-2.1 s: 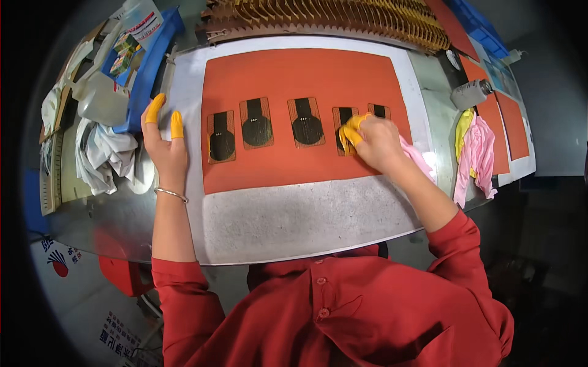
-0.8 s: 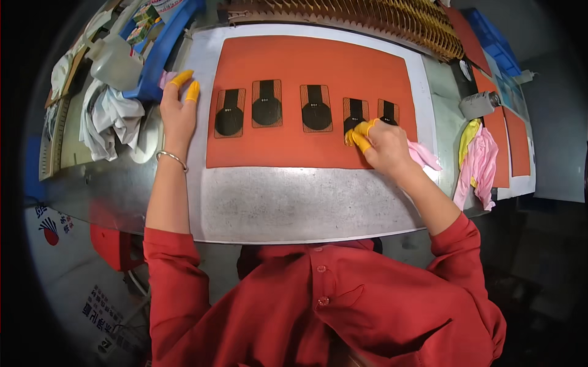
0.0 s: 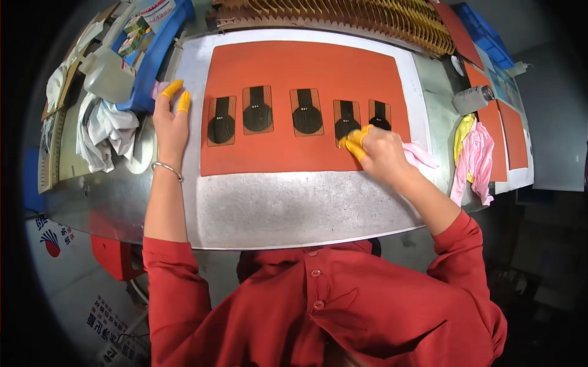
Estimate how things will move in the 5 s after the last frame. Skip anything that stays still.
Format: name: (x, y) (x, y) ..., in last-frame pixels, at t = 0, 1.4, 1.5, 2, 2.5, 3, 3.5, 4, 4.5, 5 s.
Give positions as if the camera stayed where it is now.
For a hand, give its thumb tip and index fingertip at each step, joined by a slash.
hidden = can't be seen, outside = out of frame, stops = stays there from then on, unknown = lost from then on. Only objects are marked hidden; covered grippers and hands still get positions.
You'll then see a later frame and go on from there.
pink cloth wrapped around a round wiping pad: (415, 155) (412, 142) (414, 141) (389, 130) (381, 178) (385, 185) (393, 173) (401, 165) (407, 178) (357, 131)
left hand: (184, 95)/(180, 83) (180, 93)/(175, 83) (180, 94)/(176, 84) (179, 97)/(174, 84) (370, 168)/(367, 147) (332, 165)/(332, 136) (227, 105)/(222, 84) (225, 104)/(223, 86) stops
right hand: (355, 141)/(353, 135) (355, 135)/(353, 130) (358, 130)/(355, 125) (377, 98)/(371, 102) (378, 146)/(366, 150) (380, 155)/(375, 157) (359, 134)/(362, 131) (351, 116)/(351, 114) (357, 122)/(356, 118) (356, 133)/(358, 131)

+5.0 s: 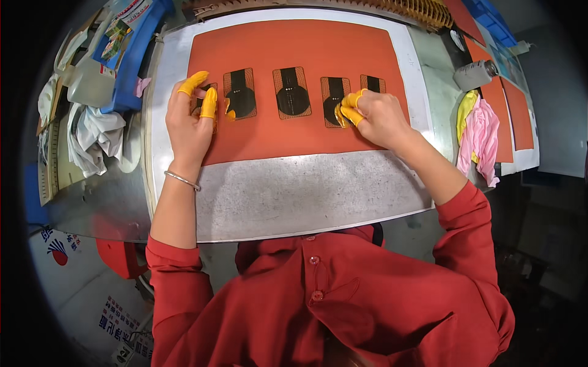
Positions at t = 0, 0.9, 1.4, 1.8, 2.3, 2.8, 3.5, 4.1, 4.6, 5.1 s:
pink cloth wrapped around a round wiping pad: (349, 110) (336, 113) (338, 104) (337, 83) (339, 86) (340, 93) (341, 85) (340, 83) (342, 84) (345, 80)
left hand: (207, 96)/(205, 76) (209, 97)/(207, 77) (214, 97)/(211, 78) (219, 99)/(212, 81) (215, 97)/(212, 79) (213, 99)/(210, 81) (219, 98)/(213, 82) stops
right hand: (349, 112)/(351, 109) (341, 117)/(338, 113) (343, 110)/(343, 108) (341, 79)/(338, 76) (343, 82)/(345, 82) (341, 86)/(341, 83) (342, 81)/(340, 77) (345, 80)/(342, 77) (348, 84)/(346, 83) (345, 78)/(344, 75)

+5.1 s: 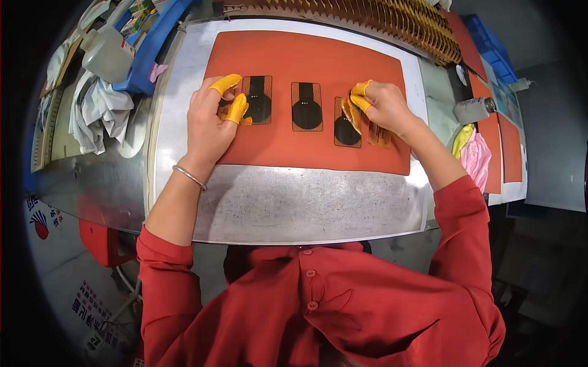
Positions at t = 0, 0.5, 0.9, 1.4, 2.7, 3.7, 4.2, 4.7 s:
pink cloth wrapped around a round wiping pad: (354, 102) (409, 131) (349, 119) (367, 164) (408, 68) (364, 43) (347, 44) (341, 38)
left hand: (238, 103)/(235, 85) (239, 103)/(237, 86) (241, 104)/(239, 87) (299, 129)/(298, 114) (380, 90)/(372, 76) outside/(353, 2) outside/(331, 2) (326, 22)/(333, 15)
right hand: (355, 100)/(354, 97) (349, 122)/(348, 119) (348, 120)/(348, 116) (381, 131)/(367, 131) (427, 25)/(414, 24) outside/(390, 1) outside/(372, 12) (332, 5)/(343, 28)

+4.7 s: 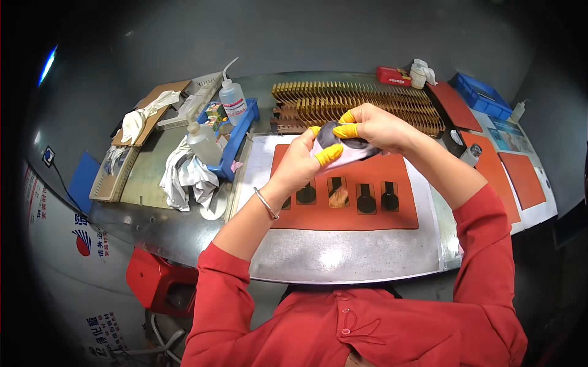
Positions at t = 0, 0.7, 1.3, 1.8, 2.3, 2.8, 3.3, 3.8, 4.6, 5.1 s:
pink cloth wrapped around a round wiping pad: (340, 147) (331, 161) (368, 178) (373, 186) (391, 203) (386, 202) (368, 230) (274, 175) (238, 119) (228, 121)
left hand: (331, 141)/(335, 135) (326, 150)/(336, 150) (374, 199)/(370, 139) (374, 194)/(388, 180) (380, 208)/(389, 206) (384, 216)/(382, 212) (333, 237)/(327, 201) (220, 183)/(242, 169) (214, 147)/(191, 142) (218, 147)/(198, 143)
right hand: (332, 131)/(341, 141) (342, 153)/(351, 154) (375, 171)/(374, 178) (388, 200)/(387, 193) (391, 215)/(385, 182) (385, 206)/(368, 185) (326, 221)/(325, 227) (242, 198)/(234, 190) (226, 93)/(223, 93) (216, 95)/(211, 94)

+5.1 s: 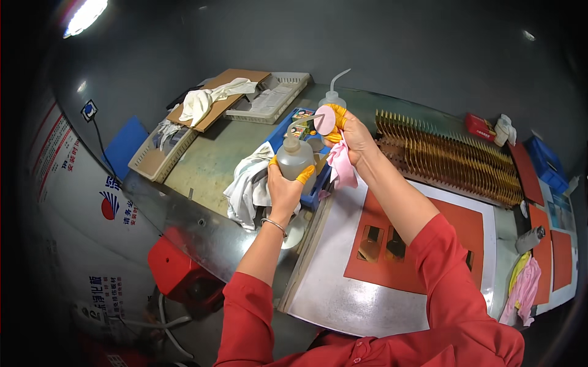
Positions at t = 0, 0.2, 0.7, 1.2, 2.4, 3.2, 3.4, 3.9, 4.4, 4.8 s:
pink cloth wrapped around a round wiping pad: (335, 147) (332, 144) (331, 145) (516, 235) (490, 294) (459, 267) stops
translucent squeeze bottle with beige nozzle: (295, 161) (291, 161) (291, 160) (285, 163) (308, 170) stops
left hand: (309, 169)/(284, 157) (306, 168)/(283, 157) (307, 165)/(283, 156) (286, 169)/(262, 157) (350, 216)/(354, 201) (347, 213)/(346, 200) (346, 212)/(344, 201) (345, 211)/(345, 201) (349, 213)/(348, 203) (350, 212)/(350, 202)
right hand: (327, 110)/(321, 106) (327, 111)/(320, 109) (327, 107)/(319, 107) (516, 202)/(511, 203) (461, 267)/(461, 267) (461, 261)/(461, 261) (460, 265)/(461, 263) (461, 265)/(460, 263) (459, 273)/(460, 272) (460, 271)/(460, 269)

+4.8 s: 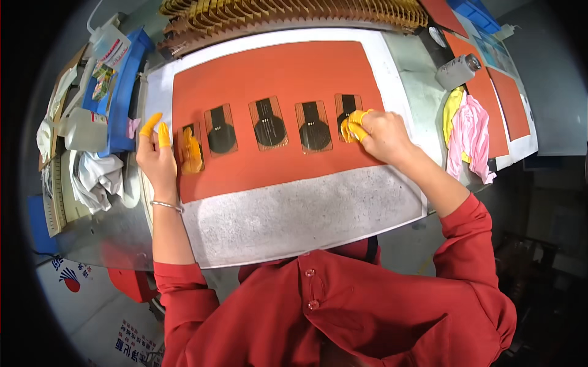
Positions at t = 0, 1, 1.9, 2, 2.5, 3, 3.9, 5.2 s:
pink cloth wrapped around a round wiping pad: (349, 127) (352, 136) (363, 122) (355, 130) (350, 128) (354, 123) (351, 126) (357, 124)

